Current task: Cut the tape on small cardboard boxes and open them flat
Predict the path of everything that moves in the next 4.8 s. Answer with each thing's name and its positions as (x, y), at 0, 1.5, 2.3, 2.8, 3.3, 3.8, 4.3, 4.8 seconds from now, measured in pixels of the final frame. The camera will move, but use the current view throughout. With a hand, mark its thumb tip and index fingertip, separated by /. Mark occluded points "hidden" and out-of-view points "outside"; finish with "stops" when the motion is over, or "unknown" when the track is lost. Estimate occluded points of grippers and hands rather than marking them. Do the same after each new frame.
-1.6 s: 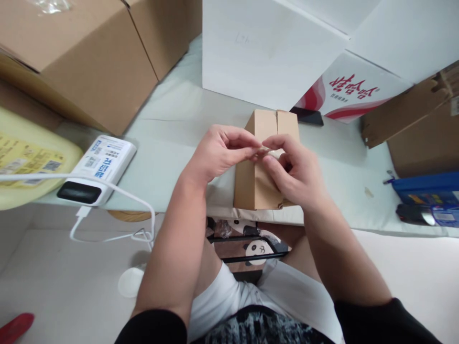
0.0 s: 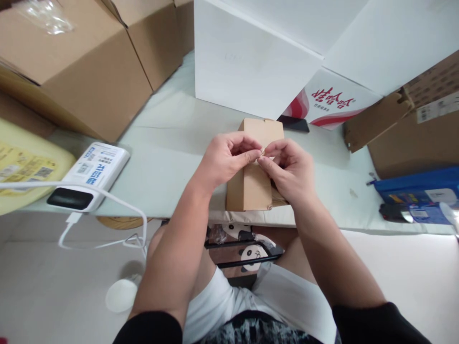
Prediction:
small brown cardboard box: (257, 170) (265, 165) (269, 166) (272, 175) stops
white utility knife: hidden hidden (310, 126) (321, 146) (290, 178) (291, 181) (296, 186) (292, 185)
left hand: (271, 156)/(262, 152) (258, 163)/(269, 159) (283, 180)/(281, 160) (267, 164)/(270, 155) stops
right hand: (258, 159)/(263, 158) (310, 157)/(311, 157) (301, 163)/(304, 158) (315, 170)/(299, 177) (306, 195)/(289, 179) (307, 198)/(288, 181) (309, 202)/(290, 185) (313, 206)/(293, 189)

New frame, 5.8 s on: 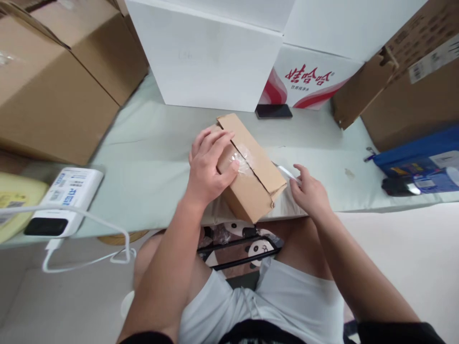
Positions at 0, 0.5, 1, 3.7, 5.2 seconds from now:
small brown cardboard box: (245, 169) (245, 162) (263, 164) (255, 148) (258, 140)
white utility knife: (288, 174) hidden hidden hidden (308, 180)
left hand: (235, 161)/(234, 135) (231, 148)/(227, 127) (217, 152)/(215, 131) (213, 134)/(199, 137) (213, 130)/(200, 146)
right hand: (291, 179)/(293, 167) (268, 199)/(261, 155) (307, 145)/(289, 144) (268, 166)/(278, 147) (257, 181)/(250, 172)

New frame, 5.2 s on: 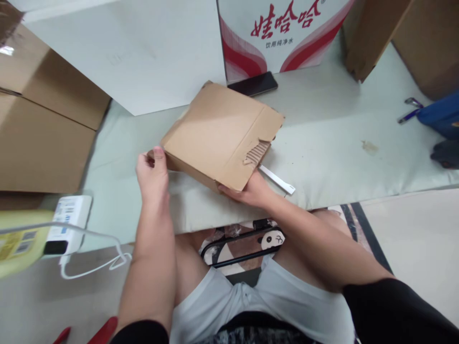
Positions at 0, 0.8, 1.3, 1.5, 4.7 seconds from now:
small brown cardboard box: (219, 137) (222, 149) (191, 102) (212, 100) (354, 23)
brown cardboard box with clear tape: (39, 141) (39, 141) (39, 141) (39, 141) (74, 218)
left hand: (160, 140)/(157, 159) (199, 171)/(197, 156) (170, 145)/(169, 145) (194, 145)/(191, 146) (92, 170)/(76, 141)
right hand: (218, 189)/(216, 176) (250, 163)/(256, 142) (279, 145)/(263, 127) (246, 161)/(251, 160) (201, 232)/(210, 242)

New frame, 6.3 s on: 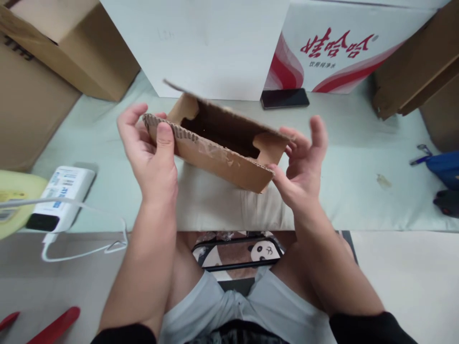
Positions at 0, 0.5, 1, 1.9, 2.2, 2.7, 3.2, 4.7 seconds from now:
brown cardboard box with clear tape: (219, 141) (215, 138) (269, 109) (251, 148) (257, 151) (278, 163) (265, 162) (265, 163)
white utility knife: (283, 179) (283, 179) hidden hidden (308, 147) (423, 123) (340, 193) (315, 185)
left hand: (169, 128)/(143, 109) (169, 131)/(165, 112) unknown
right hand: (269, 166)/(295, 124) (278, 155)/(277, 136) (314, 171)/(289, 125) (282, 181)/(286, 175) (307, 145)/(305, 145) (399, 141)/(419, 122) (286, 168)/(297, 163) (273, 164)/(277, 162)

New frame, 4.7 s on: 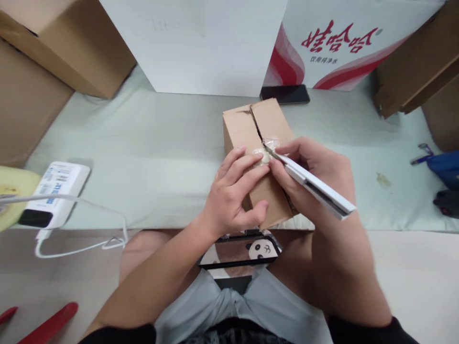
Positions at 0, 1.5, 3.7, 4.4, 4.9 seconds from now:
brown cardboard box with clear tape: (261, 161) (265, 162) (230, 167) (214, 160) (217, 155)
white utility knife: (312, 183) (335, 157) hidden hidden hidden
right hand: (269, 162)/(273, 159) (313, 148)/(325, 138) (295, 141)/(288, 135) (284, 151)/(277, 130) (253, 185)/(267, 128)

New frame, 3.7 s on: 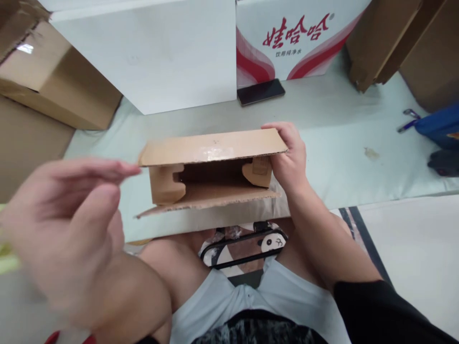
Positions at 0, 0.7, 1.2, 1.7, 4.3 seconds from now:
brown cardboard box with clear tape: (212, 170) (197, 166) (202, 162) (228, 167) (210, 181)
right hand: (262, 136)/(259, 131) (253, 147)/(248, 129) (236, 182)/(241, 129) unknown

